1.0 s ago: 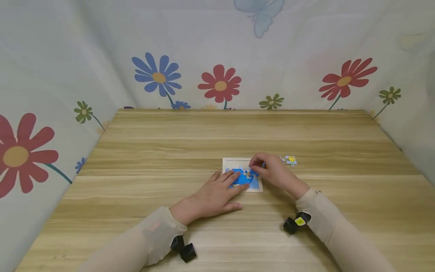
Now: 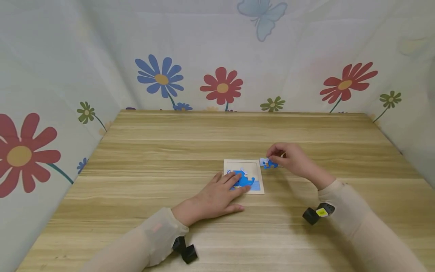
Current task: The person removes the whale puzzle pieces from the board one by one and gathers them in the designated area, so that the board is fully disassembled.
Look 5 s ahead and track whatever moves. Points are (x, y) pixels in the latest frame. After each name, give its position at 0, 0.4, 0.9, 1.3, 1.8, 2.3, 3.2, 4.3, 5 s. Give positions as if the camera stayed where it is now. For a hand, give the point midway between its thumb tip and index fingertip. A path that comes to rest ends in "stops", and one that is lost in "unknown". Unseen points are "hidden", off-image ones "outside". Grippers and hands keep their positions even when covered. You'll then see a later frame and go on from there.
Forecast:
blue and white whale tail puzzle piece: (270, 164) (280, 162) (291, 166) (295, 172) stops
right hand: (263, 157) (272, 155) (281, 161) (286, 166) (286, 168) (286, 169) (278, 161) (254, 161) (241, 167)

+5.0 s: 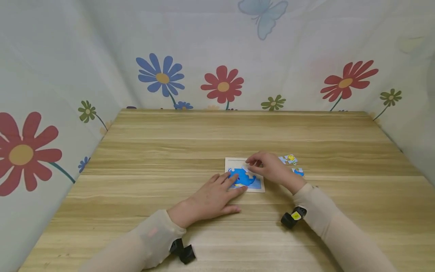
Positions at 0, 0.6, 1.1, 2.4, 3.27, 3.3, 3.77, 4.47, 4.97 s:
blue whale back puzzle piece: (245, 174) (245, 174) (245, 174) (251, 167) (270, 167) (270, 167) (277, 171) (283, 174) (284, 174)
right hand: (243, 165) (240, 167) (238, 167) (247, 159) (267, 158) (267, 158) (273, 162) (278, 166) (278, 165)

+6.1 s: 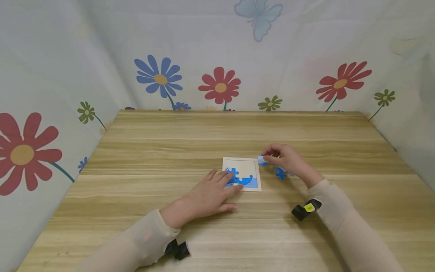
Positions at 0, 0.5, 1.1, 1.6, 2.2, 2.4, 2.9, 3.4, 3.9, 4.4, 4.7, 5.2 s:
blue whale head puzzle piece: (232, 172) (232, 172) (232, 172) (231, 172) (230, 172) (231, 171) (231, 169) (236, 166) (247, 162) (259, 164) (264, 168) (266, 172)
right hand: (257, 156) (244, 159) (233, 166) (230, 169) (230, 168) (230, 168) (231, 166) (236, 162) (247, 159) (259, 161) (262, 163) (264, 167)

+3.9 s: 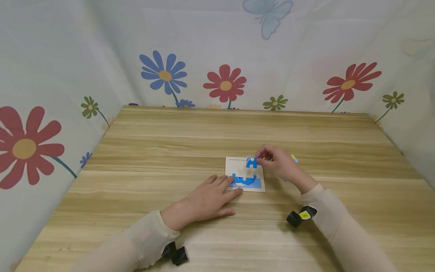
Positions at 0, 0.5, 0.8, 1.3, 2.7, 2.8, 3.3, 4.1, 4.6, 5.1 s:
blue whale head puzzle piece: (251, 162) (264, 165) (268, 169) (271, 173) stops
right hand: (251, 159) (264, 161) (267, 164) (269, 167) (261, 170) (260, 171) (253, 174) stops

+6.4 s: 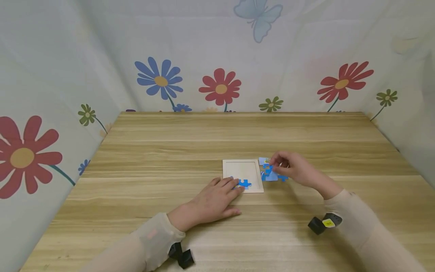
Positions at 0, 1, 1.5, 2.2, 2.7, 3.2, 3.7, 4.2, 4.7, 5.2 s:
light blue sea corner puzzle piece: (271, 174) (293, 178) (299, 182) (302, 184) stops
right hand: (267, 167) (286, 171) (293, 174) (295, 177) (288, 173) (269, 171) (256, 175) (248, 178) (243, 180) (243, 181)

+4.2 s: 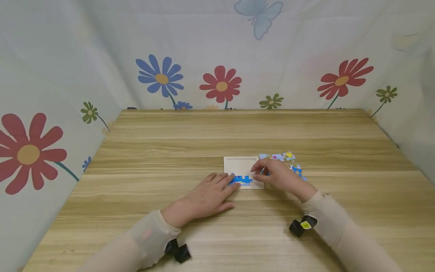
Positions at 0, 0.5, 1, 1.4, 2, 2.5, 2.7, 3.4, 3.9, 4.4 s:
blue and white whale belly puzzle piece: (244, 181) (243, 180) (244, 180) (244, 180) (248, 177) (260, 174) (265, 174) (279, 177) (285, 183) (287, 183)
right hand: (248, 174) (244, 177) (244, 177) (243, 176) (247, 171) (259, 168) (263, 167) (277, 170) (282, 175) (283, 176)

